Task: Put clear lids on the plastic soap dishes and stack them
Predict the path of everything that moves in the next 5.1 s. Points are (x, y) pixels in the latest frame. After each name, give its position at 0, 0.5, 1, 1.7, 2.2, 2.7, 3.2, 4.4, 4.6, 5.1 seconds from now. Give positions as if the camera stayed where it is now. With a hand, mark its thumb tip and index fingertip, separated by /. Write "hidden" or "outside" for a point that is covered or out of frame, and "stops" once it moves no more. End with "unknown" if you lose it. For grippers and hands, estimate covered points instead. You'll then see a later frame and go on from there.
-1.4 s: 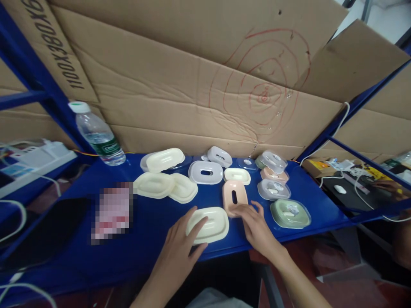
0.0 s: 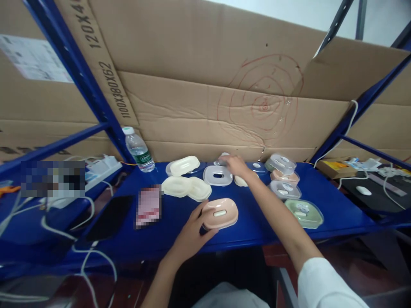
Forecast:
pink slotted soap dish insert: (220, 213) (219, 213) (218, 215) (215, 217) (215, 216) (273, 180) (284, 177) stops
clear lid: (257, 167) (251, 165) (249, 165) (216, 212) (216, 211) (273, 176) (284, 175) stops
cream soap dish base: (240, 181) (240, 181) (240, 181) (240, 181) (240, 181) (240, 181) (240, 181) (240, 205) (239, 207) hidden
lavender slotted soap dish insert: (218, 175) (218, 175) (218, 175) (218, 175) (218, 175) (218, 175) (218, 175) (237, 192) (235, 194) (236, 199)
left hand: (212, 228)/(216, 211) (210, 229)/(215, 213) (208, 231)/(214, 211) (213, 233)/(206, 202) (214, 228)/(213, 205) (229, 220)/(222, 194) (224, 221)/(226, 206) (233, 198)/(237, 196) (232, 207)/(239, 201) (230, 210)/(236, 202)

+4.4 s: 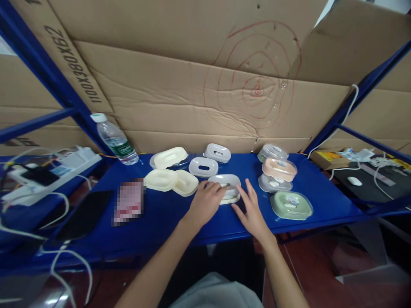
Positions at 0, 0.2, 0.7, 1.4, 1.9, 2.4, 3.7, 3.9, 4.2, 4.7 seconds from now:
lavender slotted soap dish insert: (225, 185) (224, 187) (225, 192) (197, 206) (196, 209) (196, 208) (194, 209) (196, 210) stops
lavender slotted soap dish insert: (204, 167) (204, 167) (204, 167) (204, 167) (210, 177) (216, 181) stops
lavender slotted soap dish insert: (218, 153) (218, 153) (218, 153) (218, 153) (218, 153) (227, 153) (246, 160) stops
clear lid: hidden hidden hidden hidden (202, 157) (202, 157) (196, 206) (197, 206) stops
left hand: (221, 192)/(225, 190) (220, 201)/(227, 195) (217, 203)/(225, 195) (194, 220)/(196, 214) (192, 223)/(195, 216) (192, 222)/(195, 216) (191, 221)/(178, 194) (191, 221)/(183, 196) (192, 222)/(183, 195) (192, 222)/(188, 199)
right hand: (235, 205)/(237, 185) (234, 205)/(229, 191) (235, 204)/(232, 194) (207, 187)/(200, 185) (210, 187)/(207, 180) (215, 163)/(213, 156) (206, 218)/(196, 204) (206, 222)/(196, 209) (208, 220)/(197, 207) (205, 226)/(198, 211)

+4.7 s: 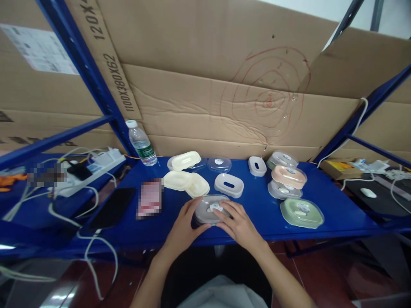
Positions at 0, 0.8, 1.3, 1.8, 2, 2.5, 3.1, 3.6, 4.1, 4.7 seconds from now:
lavender slotted soap dish insert: (213, 210) (295, 194) stops
lavender slotted soap dish insert: (229, 184) (229, 184) (229, 184) (224, 181) (232, 178) (234, 178) (215, 187) (213, 186) (210, 187) (211, 190)
cream soap dish base: (197, 185) (197, 185) (197, 185) (197, 185) (197, 185) (206, 190) (207, 198) (208, 198) hidden hidden
clear lid: (214, 207) (296, 191) stops
left hand: (206, 220)/(203, 199) (206, 217)/(206, 201) (206, 217)/(207, 205) (205, 215)/(207, 204) (205, 211)/(206, 196) (190, 196)/(192, 183) (209, 200)/(205, 184) (208, 200)/(203, 183) (206, 200)/(207, 191) (207, 201)/(206, 193)
right hand: (219, 224)/(213, 210) (302, 206)/(302, 194) (264, 202)/(261, 187) (228, 192)/(223, 181) (233, 188)/(226, 179) (212, 205)/(207, 199) (219, 196)/(213, 191) (216, 195)/(208, 191) (211, 200)/(205, 195) (223, 175)/(224, 164)

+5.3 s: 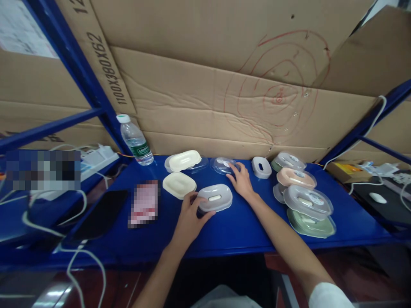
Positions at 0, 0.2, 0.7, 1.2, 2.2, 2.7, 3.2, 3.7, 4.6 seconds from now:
lavender slotted soap dish insert: (215, 198) (213, 195) (211, 198) (211, 197) (207, 198) (212, 199) (222, 178) stops
clear lid: (224, 163) (224, 163) (211, 194) (212, 192) (211, 193) (214, 194) (222, 175) stops
left hand: (210, 210)/(207, 202) (209, 207)/(201, 191) (209, 207)/(199, 186) (207, 206)/(200, 187) (209, 208)/(202, 188) (210, 207)/(204, 189) (219, 186)/(216, 172) stops
right hand: (229, 174)/(229, 164) (231, 173)/(230, 165) (220, 208)/(215, 194) (223, 206)/(214, 192) (221, 208)/(211, 196) (222, 207)/(213, 194) (227, 186)/(217, 177) (225, 188)/(221, 173) (229, 184)/(228, 170)

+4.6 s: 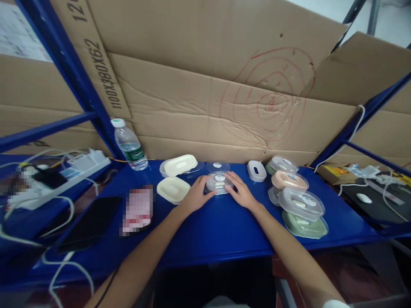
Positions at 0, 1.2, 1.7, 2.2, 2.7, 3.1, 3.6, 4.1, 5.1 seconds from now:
lavender slotted soap dish insert: (219, 183) (226, 184) (226, 184) (226, 184) (226, 184) (239, 176) (249, 175) stops
lavender slotted soap dish insert: (257, 171) (254, 172) (224, 174) (205, 191) (205, 193) (204, 189) (199, 182) (200, 181) (207, 187)
cream soap dish base: (173, 189) (195, 186) (202, 191) (200, 204) hidden hidden hidden hidden hidden
clear lid: (220, 180) (229, 177) (229, 177) (229, 177) (229, 177) (239, 173) (250, 173) stops
clear lid: (218, 167) (218, 167) (218, 167) (218, 167) (218, 167) (218, 167) (220, 171) (219, 169) (207, 183)
left hand: (215, 191)/(213, 178) (200, 190)/(210, 187) (191, 190)/(200, 180) (190, 205)/(198, 177) (202, 206)/(204, 182) (201, 201)/(200, 179) (198, 194)/(193, 174) (201, 192)/(193, 169) (205, 197)/(197, 167)
right hand: (225, 188)/(224, 174) (248, 177)/(248, 170) (231, 187)/(223, 177) (208, 204)/(202, 196) (216, 198)/(208, 191) (228, 183)/(227, 174) (223, 178)/(220, 171) (222, 176)/(219, 170) (215, 187)/(206, 181)

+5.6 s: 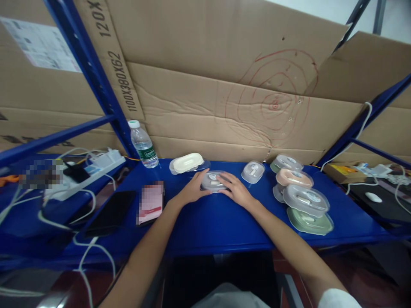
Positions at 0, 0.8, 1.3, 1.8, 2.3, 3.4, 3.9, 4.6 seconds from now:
lavender slotted soap dish insert: (215, 182) (214, 182) (216, 181) (230, 168) (233, 166) stops
cream soap dish base: (188, 162) (188, 162) (188, 162) (188, 163) (218, 181) (218, 191) (214, 191) (213, 190)
lavender slotted soap dish insert: (171, 167) (171, 167) (171, 167) (171, 167) (171, 167) (217, 180) stops
clear lid: (215, 179) (214, 179) (216, 177) (230, 166) (233, 164) stops
left hand: (213, 192)/(210, 170) (213, 191)/(209, 169) (211, 189)/(209, 170) (190, 176)/(189, 165) (208, 186)/(212, 180) (208, 183)/(211, 179) (196, 178)/(199, 171) (194, 172)/(193, 167)
right hand: (220, 191)/(215, 178) (221, 191)/(218, 176) (222, 189)/(219, 176) (228, 182)/(224, 172) (226, 189)/(217, 180) (223, 195)/(218, 182) (224, 192)/(218, 184) (224, 191)/(217, 184)

